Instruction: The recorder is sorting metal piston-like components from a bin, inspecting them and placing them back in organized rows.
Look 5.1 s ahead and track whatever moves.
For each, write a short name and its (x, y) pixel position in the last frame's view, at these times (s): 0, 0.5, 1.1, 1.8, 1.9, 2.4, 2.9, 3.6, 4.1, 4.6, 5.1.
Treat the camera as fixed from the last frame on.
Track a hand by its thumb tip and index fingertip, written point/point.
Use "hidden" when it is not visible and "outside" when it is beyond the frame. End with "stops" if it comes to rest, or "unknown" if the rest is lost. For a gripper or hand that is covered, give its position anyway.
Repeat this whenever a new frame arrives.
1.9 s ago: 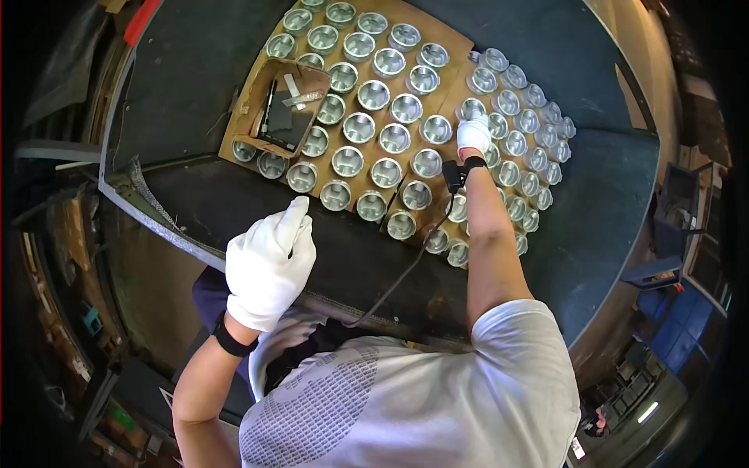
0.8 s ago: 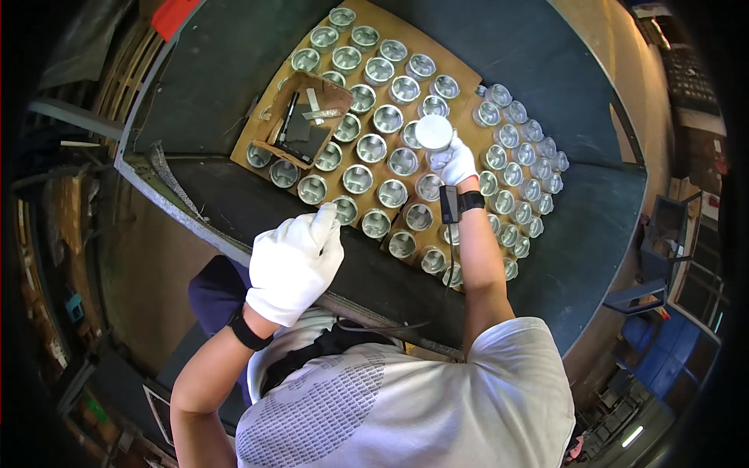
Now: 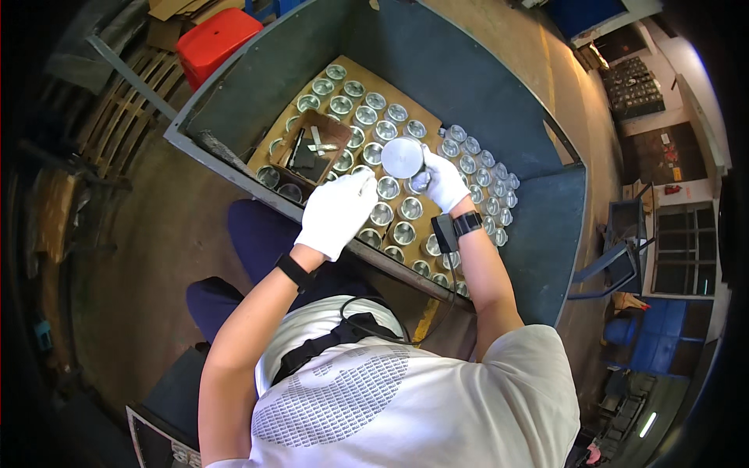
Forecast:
silver metal piston: (403, 159) (368, 155) (362, 156) (353, 155) (355, 155) (366, 165) (356, 150) (339, 150) (333, 154) (335, 164) (334, 161)
left hand: (372, 185)/(367, 182) (343, 133)/(364, 138) (341, 134)/(358, 130) (335, 127)/(361, 133) (337, 128)/(362, 134) (352, 140)/(366, 140) (333, 127)/(364, 128) (324, 127)/(358, 127) (317, 135)/(354, 136) (317, 127)/(359, 129) (314, 128)/(353, 128)
right hand: (424, 150)/(415, 151) (381, 178)/(371, 147) (372, 177)/(362, 152) (376, 173)/(376, 161) (375, 174)/(376, 162) (377, 148)/(368, 154) (392, 129)/(383, 137) (397, 130)/(385, 143) (397, 132)/(387, 143) (394, 135)/(385, 145) (391, 138)/(381, 145)

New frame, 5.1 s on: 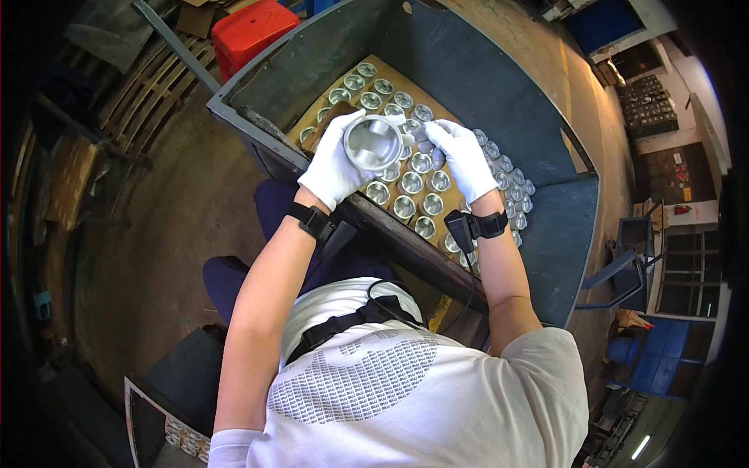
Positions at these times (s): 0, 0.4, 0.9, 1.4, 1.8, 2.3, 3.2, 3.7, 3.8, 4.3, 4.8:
silver metal piston: (373, 144) (375, 135) (397, 161) (518, 82) (498, 136) (444, 164) stops
silver metal piston: (471, 150) (471, 150) (471, 150) (471, 150) (471, 150) (471, 150) (469, 154) (466, 158) (467, 155) (459, 117) (450, 120)
left hand: (357, 111)/(392, 115) (353, 116)/(385, 117) (381, 122)/(409, 138) (394, 184)/(409, 169) (394, 185)/(401, 182) (388, 194)/(393, 188) (383, 194)/(391, 189) (383, 193)/(390, 188) (384, 193)/(391, 189) (387, 195)/(392, 190) (401, 187)/(404, 178)
right hand: (427, 127)/(416, 134) (418, 128)/(409, 134) (392, 145)/(380, 136) (522, 86)/(520, 86) (496, 143)/(499, 150) (446, 172)/(446, 176) (460, 166)/(460, 164) (462, 166)/(463, 167) (461, 163)/(464, 163) (466, 129)/(458, 127) (461, 122)/(455, 123)

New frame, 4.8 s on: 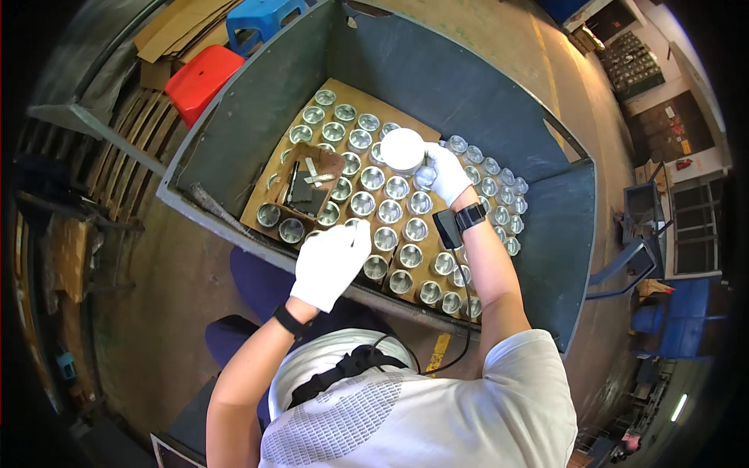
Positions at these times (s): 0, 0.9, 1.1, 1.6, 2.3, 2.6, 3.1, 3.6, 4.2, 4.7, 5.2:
silver metal piston: (403, 152) (346, 167) (343, 168) (334, 182) (321, 206) (306, 212) (312, 207) (303, 207) (303, 223) (295, 216) (292, 217)
left hand: (359, 240)/(361, 229) (305, 177)/(331, 175) (300, 177)/(326, 166) (296, 177)/(325, 170) (304, 176)/(324, 169) (329, 192)/(329, 176) (302, 172)/(322, 172) (295, 171)/(316, 169) (306, 171)/(317, 171) (300, 169)/(310, 168) (308, 164)/(320, 167)
right hand: (423, 143)/(416, 146) (361, 185)/(349, 155) (352, 185)/(341, 159) (347, 187)/(342, 160) (361, 197)/(344, 175) (351, 199)/(331, 187) (351, 185)/(327, 178) (344, 180)/(320, 175) (343, 219)/(336, 194) (327, 219)/(328, 204) (315, 225)/(311, 205)

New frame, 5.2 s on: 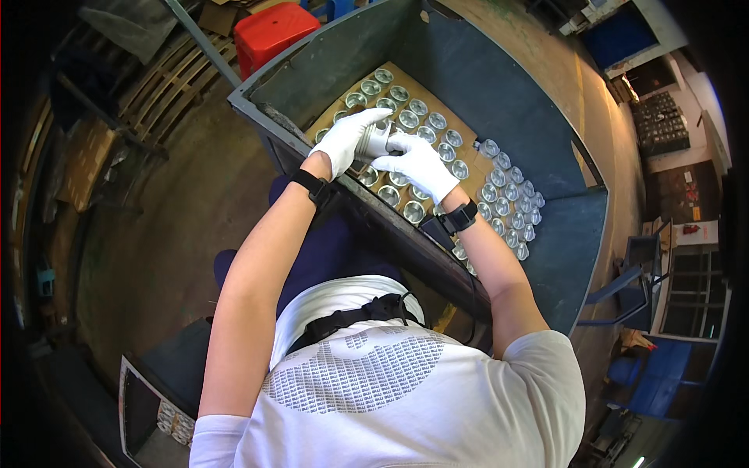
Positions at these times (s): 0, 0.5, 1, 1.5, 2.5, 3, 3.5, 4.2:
silver metal piston: (373, 140) (373, 139) (370, 136) (369, 134) (319, 110) (314, 120) (334, 121) (348, 118)
left hand: (385, 111)/(391, 119) (380, 107)/(388, 119) (366, 98)/(380, 107) (361, 96)/(377, 105) (302, 86)/(340, 88) (295, 96)/(340, 95) (313, 96)/(358, 102) (330, 94)/(344, 99)
right hand: (375, 166)/(373, 150) (374, 144)/(375, 146) (372, 105)/(369, 126) (368, 104)/(367, 125) (373, 94)/(374, 110) (338, 144)/(346, 146) (346, 148)/(349, 154) (414, 140)/(404, 147)

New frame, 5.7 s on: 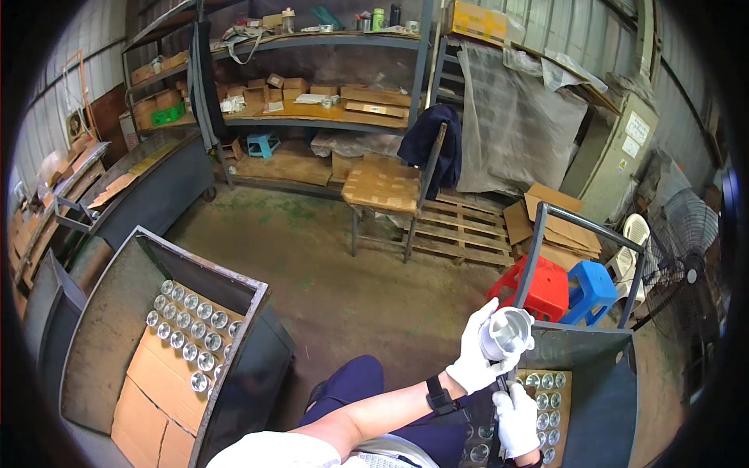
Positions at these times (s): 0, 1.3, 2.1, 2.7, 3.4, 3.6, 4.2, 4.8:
silver metal piston: (507, 333) (485, 335) (482, 326) (506, 326) (521, 347) (520, 346) (561, 384) (587, 463)
black marker pen: (503, 386) (501, 360) (485, 374) (519, 393) (509, 406) stops
left hand: (493, 300)/(527, 318) (488, 308)/(489, 319) (474, 300)/(500, 317) (504, 301)/(519, 314) (523, 324)/(525, 332) (523, 325)/(524, 332) (532, 394)/(538, 382) (520, 415)/(514, 412)
right hand: (497, 394)/(498, 390) (497, 373)/(505, 378) (481, 385)/(491, 391) (525, 391)/(504, 403) (515, 410)/(510, 413) (525, 389)/(525, 385) (552, 403)/(556, 400) outside

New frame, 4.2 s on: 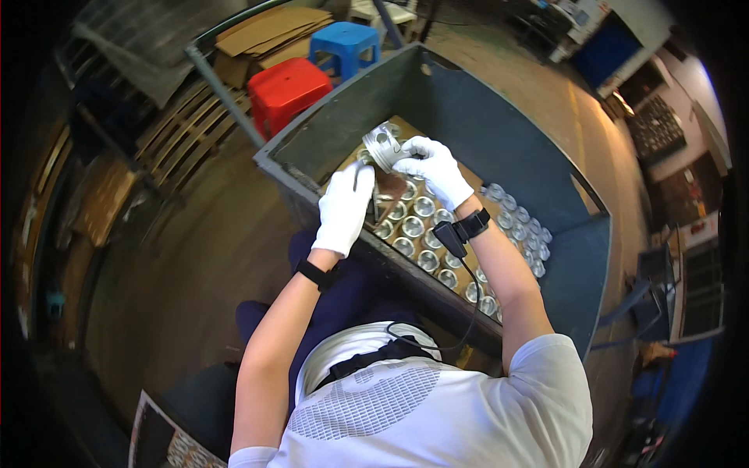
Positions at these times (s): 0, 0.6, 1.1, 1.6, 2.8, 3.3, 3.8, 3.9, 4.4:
silver metal piston: (384, 146) (507, 180) (573, 252) (589, 284) (500, 419) hidden hidden hidden hidden
left hand: (367, 182)/(360, 166) (384, 204)/(376, 207) (378, 201)/(370, 202) (373, 200)/(369, 197) (367, 197)/(357, 192) (377, 204)/(366, 206) (373, 208)/(369, 205) (369, 210)/(366, 206) (361, 219)/(365, 198)
right hand: (396, 169)/(398, 162) (511, 197)/(512, 192) (572, 265)/(573, 259) (589, 292)/(589, 290) (510, 415)/(506, 418) (621, 350)/(628, 349) (648, 103)/(650, 98) (642, 90)/(642, 85) (524, 174)/(526, 175)

